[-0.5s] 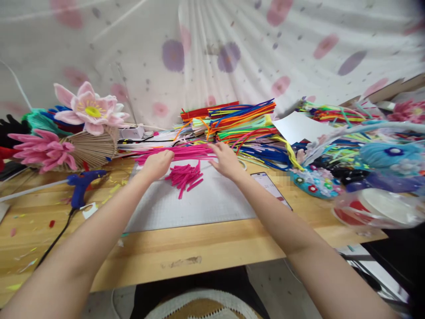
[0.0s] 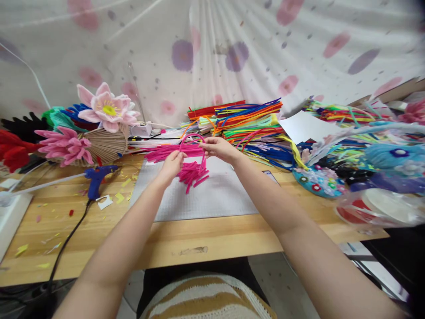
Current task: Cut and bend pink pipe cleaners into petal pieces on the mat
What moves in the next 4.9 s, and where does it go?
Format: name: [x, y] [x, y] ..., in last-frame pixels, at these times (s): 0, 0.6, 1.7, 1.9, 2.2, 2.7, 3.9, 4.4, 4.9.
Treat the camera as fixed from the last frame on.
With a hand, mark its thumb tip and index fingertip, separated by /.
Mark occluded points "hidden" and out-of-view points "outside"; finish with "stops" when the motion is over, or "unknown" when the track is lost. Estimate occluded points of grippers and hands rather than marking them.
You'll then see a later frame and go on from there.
white-handled scissors: [244, 161] [244, 161] [244, 161] [244, 161] [244, 161] [244, 161] [234, 159] [243, 160] [204, 162]
pink pipe cleaner: [191, 136] [194, 141] [197, 151] [198, 151] [201, 154] [200, 154] [184, 160] [181, 159] [181, 157]
right hand: [216, 143]/[218, 145] [212, 152]/[213, 153] [209, 139]/[210, 144] [210, 139]/[211, 144] [212, 141]/[211, 145] [212, 139]/[212, 142] [253, 163]/[256, 157] [255, 161]/[259, 163] [225, 147]/[211, 171]

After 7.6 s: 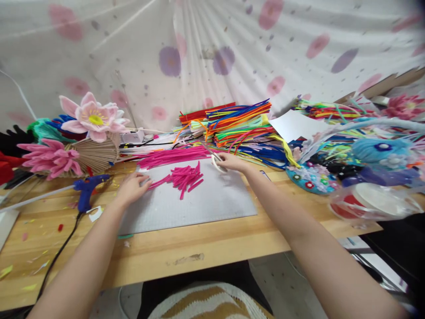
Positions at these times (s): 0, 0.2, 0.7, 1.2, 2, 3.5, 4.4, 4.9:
white-handled scissors: [220, 165] [224, 166] [222, 168] [223, 172] [223, 172] [223, 163] [191, 161] [192, 160]
pink pipe cleaner: [157, 183] [140, 193] stops
pink pipe cleaner: hidden hidden [179, 157] [179, 140] [179, 143] [171, 165] [179, 164] [181, 164]
left hand: [167, 178]/[165, 176] [174, 166]/[174, 165] [171, 160]/[174, 159] [177, 152]/[181, 154] [201, 160]/[204, 162] [179, 173]/[179, 176] [190, 172]/[190, 175] [192, 172]/[193, 175]

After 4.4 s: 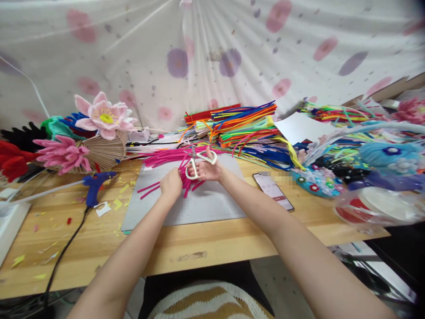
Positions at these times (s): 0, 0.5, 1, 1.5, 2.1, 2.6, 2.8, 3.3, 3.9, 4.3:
white-handled scissors: [197, 159] [199, 159] [195, 160] [198, 159] [199, 158] [198, 155] [198, 156] [226, 166] stops
pink pipe cleaner: [185, 162] [187, 162] [184, 164] [186, 163] [187, 162] [184, 161] [178, 160] [155, 180] [148, 183] [143, 186]
left hand: [194, 171]/[194, 173] [197, 171]/[197, 174] [194, 170]/[195, 173] [196, 170]/[196, 172] [198, 170]/[199, 173] [195, 169]/[197, 172] [187, 168]/[189, 172] [165, 179]/[163, 180] [183, 153]/[181, 154] [184, 145]/[185, 146]
right hand: [219, 148]/[205, 164] [219, 149]/[205, 164] [215, 150]/[202, 167] [217, 150]/[204, 165] [220, 148]/[206, 162] [220, 145]/[212, 159] [216, 147]/[212, 164] [241, 168]/[244, 167] [243, 169]/[241, 164] [231, 156]/[232, 144]

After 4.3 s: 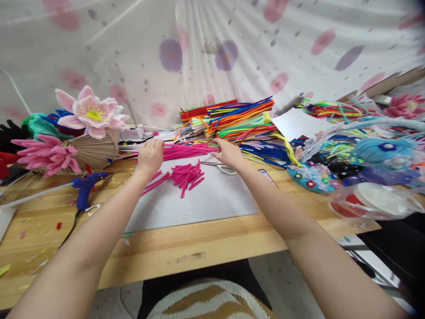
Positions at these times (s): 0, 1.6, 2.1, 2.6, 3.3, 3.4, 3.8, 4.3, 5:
white-handled scissors: [221, 167] [221, 167] [221, 167] [221, 167] [221, 167] [222, 166] [224, 166] [203, 164] [195, 159]
pink pipe cleaner: [186, 144] [190, 136] [186, 150] [189, 158] [185, 163] [178, 162] [175, 165] [175, 162] [180, 164]
left hand: [179, 144]/[180, 144] [191, 155]/[196, 160] [203, 166]/[209, 167] [203, 168]/[207, 175] [188, 173]/[191, 179] [183, 173]/[186, 178] [181, 176]/[183, 179] [185, 172]/[188, 177] [190, 173]/[192, 177]
right hand: [228, 154]/[228, 142] [213, 141]/[213, 146] [207, 149]/[210, 152] [209, 151]/[218, 153] [227, 155]/[227, 156] [237, 163]/[235, 161] [242, 167]/[241, 162] [220, 153]/[216, 166] [216, 145]/[204, 163]

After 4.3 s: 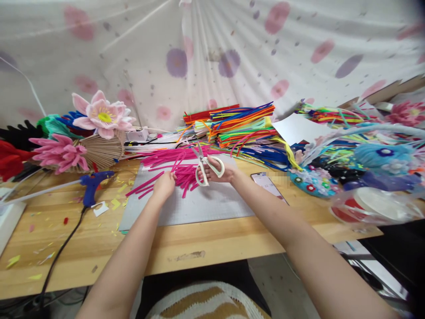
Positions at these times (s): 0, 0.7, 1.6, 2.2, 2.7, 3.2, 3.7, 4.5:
white-handled scissors: [206, 163] [198, 159] [195, 158] [218, 164] [228, 167] stops
pink pipe cleaner: [178, 162] [182, 164] [179, 166] [154, 184] hidden hidden hidden hidden
pink pipe cleaner: hidden hidden hidden hidden [183, 162] [190, 154] [187, 140] [187, 155]
left hand: [188, 173]/[190, 178] [192, 174]/[194, 178] [187, 175]/[190, 180] [167, 174]/[167, 172] [169, 163]/[171, 160] [180, 155]/[181, 154] [189, 163]/[194, 166] unknown
right hand: [221, 155]/[218, 167] [218, 147]/[206, 164] [211, 147]/[208, 163] unknown

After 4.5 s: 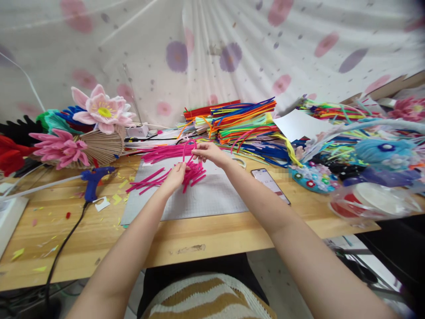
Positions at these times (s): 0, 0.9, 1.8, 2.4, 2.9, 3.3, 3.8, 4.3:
white-handled scissors: [238, 161] [229, 163] [204, 159] [196, 155] [196, 154] [197, 151] [210, 156] [222, 158]
pink pipe cleaner: [188, 151] [181, 160] [177, 154] [184, 161] [185, 159] [185, 156] [158, 153] [156, 176]
right hand: [208, 150]/[213, 152] [247, 164]/[245, 157] [227, 144]/[214, 165] [216, 145]/[203, 161] [217, 143]/[205, 159] [220, 139]/[210, 154] [218, 153]/[223, 159] [236, 162]/[239, 160]

